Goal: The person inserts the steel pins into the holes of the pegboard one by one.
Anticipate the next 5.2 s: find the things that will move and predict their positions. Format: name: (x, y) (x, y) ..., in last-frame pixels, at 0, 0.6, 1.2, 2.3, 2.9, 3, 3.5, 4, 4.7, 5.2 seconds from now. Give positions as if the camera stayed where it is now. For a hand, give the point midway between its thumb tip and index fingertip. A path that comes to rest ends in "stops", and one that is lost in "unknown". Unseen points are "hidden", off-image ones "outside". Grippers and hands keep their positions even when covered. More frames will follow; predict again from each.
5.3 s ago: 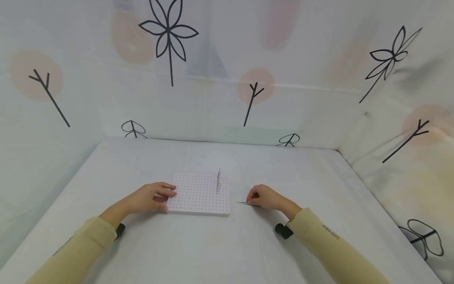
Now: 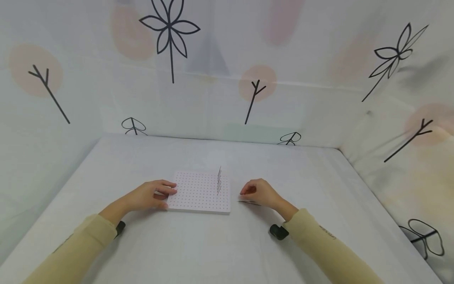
thin steel pin: (245, 201) (244, 202) (242, 202) (236, 190) (225, 192) (223, 192) (221, 193) stops
right hand: (247, 198) (247, 203) (247, 203) (242, 191) (233, 193) (232, 193) (230, 194) (230, 192) (226, 195) (225, 197)

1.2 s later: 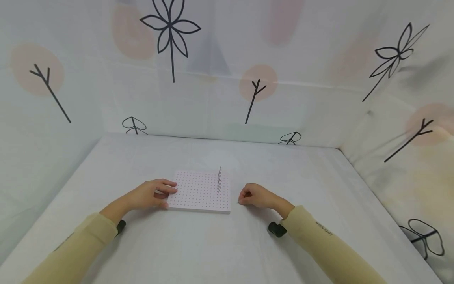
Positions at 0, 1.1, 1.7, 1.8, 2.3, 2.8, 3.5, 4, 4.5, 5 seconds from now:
thin steel pin: (242, 201) (236, 189) (225, 192) (224, 192) (222, 192) stops
right hand: (247, 202) (242, 190) (234, 192) (232, 192) (230, 193) (230, 191) (226, 195) (226, 196) (226, 196) (234, 195)

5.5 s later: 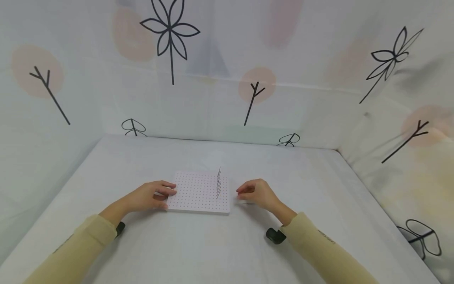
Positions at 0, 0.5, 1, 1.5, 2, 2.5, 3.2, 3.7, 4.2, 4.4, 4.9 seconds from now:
thin steel pin: (248, 204) (248, 204) (248, 204) (249, 207) (249, 204) (243, 196) (235, 195) (227, 197) (221, 197) stops
right hand: (243, 196) (251, 200) (255, 205) (256, 207) (254, 204) (250, 200) (241, 194) (234, 195) (228, 197) (228, 197) (225, 199)

